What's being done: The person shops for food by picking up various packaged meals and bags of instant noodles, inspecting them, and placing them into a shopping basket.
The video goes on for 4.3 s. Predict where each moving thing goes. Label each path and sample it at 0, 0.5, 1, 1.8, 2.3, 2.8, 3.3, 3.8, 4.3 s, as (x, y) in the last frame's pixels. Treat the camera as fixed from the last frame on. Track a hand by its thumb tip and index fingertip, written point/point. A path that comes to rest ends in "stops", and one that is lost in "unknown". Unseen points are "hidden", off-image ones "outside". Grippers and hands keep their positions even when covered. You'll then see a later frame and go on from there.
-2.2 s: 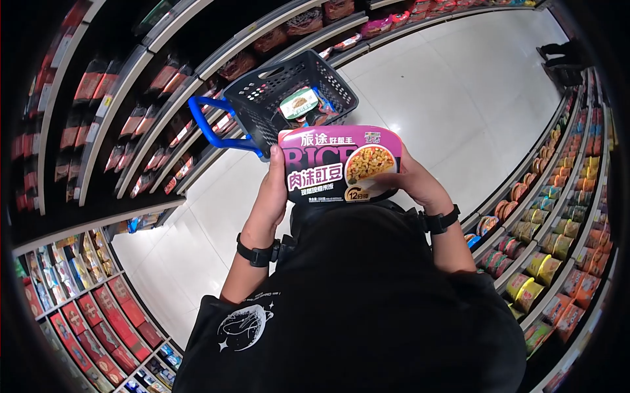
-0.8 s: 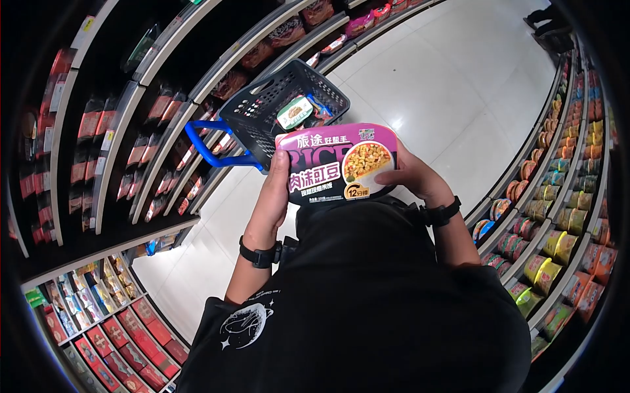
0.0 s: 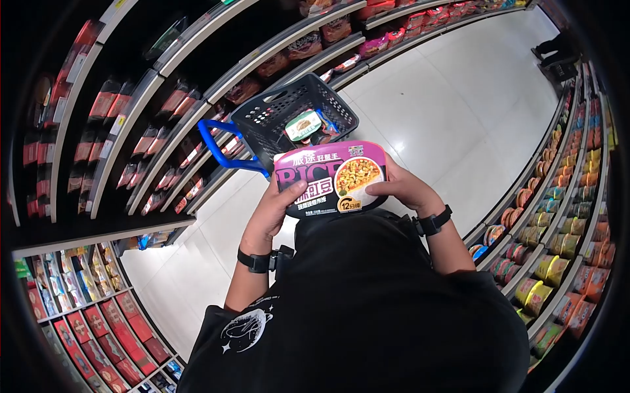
purple and black rice meal box: (330, 179) (273, 182) (280, 133) (281, 128) (395, 71) stops
gray shopping basket with blue handle: (293, 120) (293, 120) (293, 120) (293, 120) (267, 114) (277, 112) (313, 92) (339, 74) (351, 65)
left hand: (302, 180)/(301, 161) (264, 180)/(254, 171) (277, 131)/(263, 131) (271, 131)/(271, 132) (211, 122)/(192, 117) (212, 115)/(207, 115) (249, 88)/(239, 88) (285, 69)/(279, 69) (303, 61)/(291, 61)
right hand: (367, 189)/(362, 150) (409, 209)/(407, 212) (393, 194)/(395, 192) (378, 190)/(382, 186) (366, 162)/(367, 159) (370, 160)/(371, 157) (403, 168)/(403, 166) (428, 190)/(425, 190) (434, 162)/(431, 163)

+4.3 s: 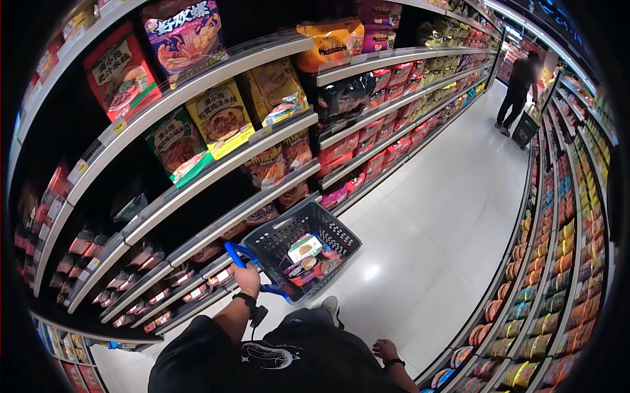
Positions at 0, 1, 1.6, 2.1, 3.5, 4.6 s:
gray shopping basket with blue handle: (301, 252) (356, 207) (366, 200) stops
yellow rice noodle pouch: (220, 120) (220, 120) (220, 120) (220, 120) (233, 117) (362, 168)
left hand: (249, 264)/(239, 262) (321, 208)/(310, 204) (332, 204)/(321, 207) (239, 140)/(228, 142) (226, 125)/(219, 130) (352, 166)/(352, 165)
right hand: (378, 342)/(376, 340) (410, 287)/(409, 290) (432, 243)/(430, 246) (422, 245)/(423, 248) (430, 245)/(428, 246) (393, 176)/(387, 173)

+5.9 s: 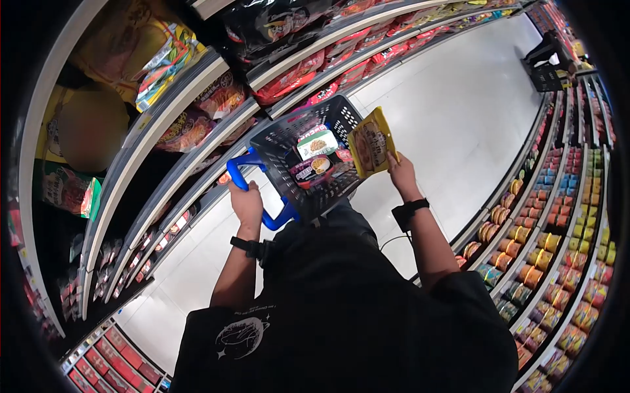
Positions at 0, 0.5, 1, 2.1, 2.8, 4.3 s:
gray shopping basket with blue handle: (310, 159) (318, 152) (321, 151) (385, 116) (417, 100) (408, 95)
yellow rice noodle pouch: (371, 143) (366, 105) (427, 75) stops
left hand: (251, 184)/(239, 178) (253, 180)/(245, 180) (249, 183)/(237, 184) (335, 122)/(326, 125) outside outside
right hand: (387, 152)/(388, 156) (368, 131)/(366, 131) (387, 189)/(385, 189) (355, 174)/(337, 162) (418, 128)/(417, 125) (417, 126)/(419, 122)

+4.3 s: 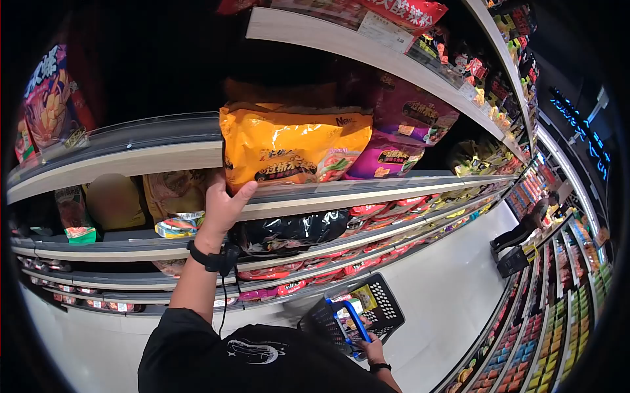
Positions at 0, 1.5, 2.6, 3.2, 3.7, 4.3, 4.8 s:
gray shopping basket with blue handle: (358, 313) (366, 314) (414, 303) (401, 303) (397, 304) (385, 311) (385, 311)
orange noodle multipack: (295, 145) (351, 217) (400, 305) (370, 316) (352, 308) stops
left hand: (252, 182)/(240, 166) (288, 218)/(286, 193) (380, 288)/(381, 274) (369, 313)/(360, 314) (369, 314)/(362, 316) (380, 218)/(381, 215) (376, 152)/(362, 133)
right hand: (356, 340)/(360, 337) (359, 338)/(364, 337) (418, 327)/(413, 329) (377, 314)/(373, 316) (370, 334)/(368, 338) (383, 352)/(381, 353) (384, 365)/(379, 367)

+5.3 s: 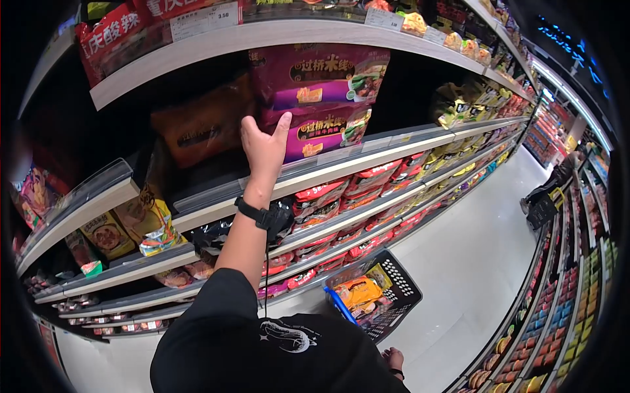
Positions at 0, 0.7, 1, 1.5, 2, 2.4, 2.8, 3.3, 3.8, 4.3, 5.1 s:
gray shopping basket with blue handle: (374, 295) (374, 295) (374, 295) (374, 295) (374, 295) (374, 295) (374, 295) (374, 295) (386, 292) (389, 289) (388, 286)
magenta noodle multipack: (319, 78) (325, 82) (329, 84) (336, 85) (345, 94) (392, 220) (385, 284) (395, 277) (385, 322) (385, 280) (419, 253)
left hand: (289, 116)/(258, 121) (318, 116)/(271, 104) (338, 120)/(281, 94) (353, 122)/(303, 98) (369, 141)/(324, 104) (386, 212)/(390, 185) (393, 271)/(403, 255) (368, 277)/(372, 261) (357, 304)/(345, 303) (357, 302)/(347, 303) (361, 298)/(350, 299)
right hand: (393, 348)/(390, 347) (381, 360)/(383, 361) (381, 362)/(385, 363) (380, 363)/(384, 365) (382, 365)/(379, 366) (399, 354)/(395, 357) (410, 311)/(421, 299) (415, 297)/(417, 295) (395, 315)/(394, 317) (420, 277)/(420, 278) (357, 326)/(360, 323)

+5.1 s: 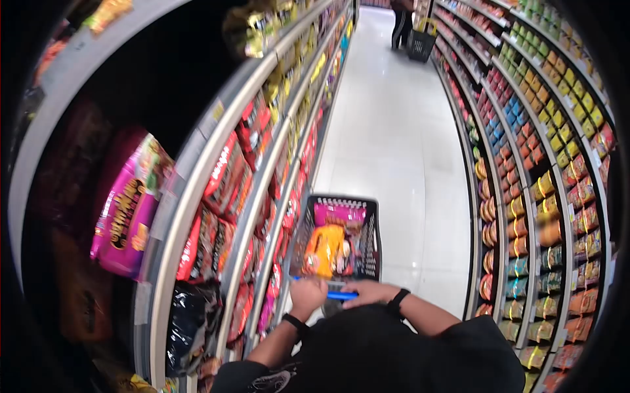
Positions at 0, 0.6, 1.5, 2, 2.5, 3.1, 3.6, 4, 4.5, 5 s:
gray shopping basket with blue handle: (337, 241) (331, 244) (365, 192) (364, 178) (339, 162) (326, 157) (340, 142) (348, 133) (356, 137) (355, 137)
left hand: (323, 280)/(317, 288) (324, 271)/(317, 279) (330, 213)/(320, 217) (335, 209)/(305, 213) (344, 272)/(342, 273) (365, 273)/(369, 279) (320, 175)/(304, 178) (323, 176)/(308, 180) (324, 178)/(315, 183) (324, 177)/(316, 183)
right hand: (345, 306)/(345, 297) (340, 292)/(342, 283) (364, 237)/(356, 223) (371, 221)/(360, 210) (360, 204)/(350, 194) (356, 192)/(349, 188) (320, 107)/(314, 107) (287, 17)/(283, 13) (268, 14)/(266, 7) (249, 10)/(255, 20)

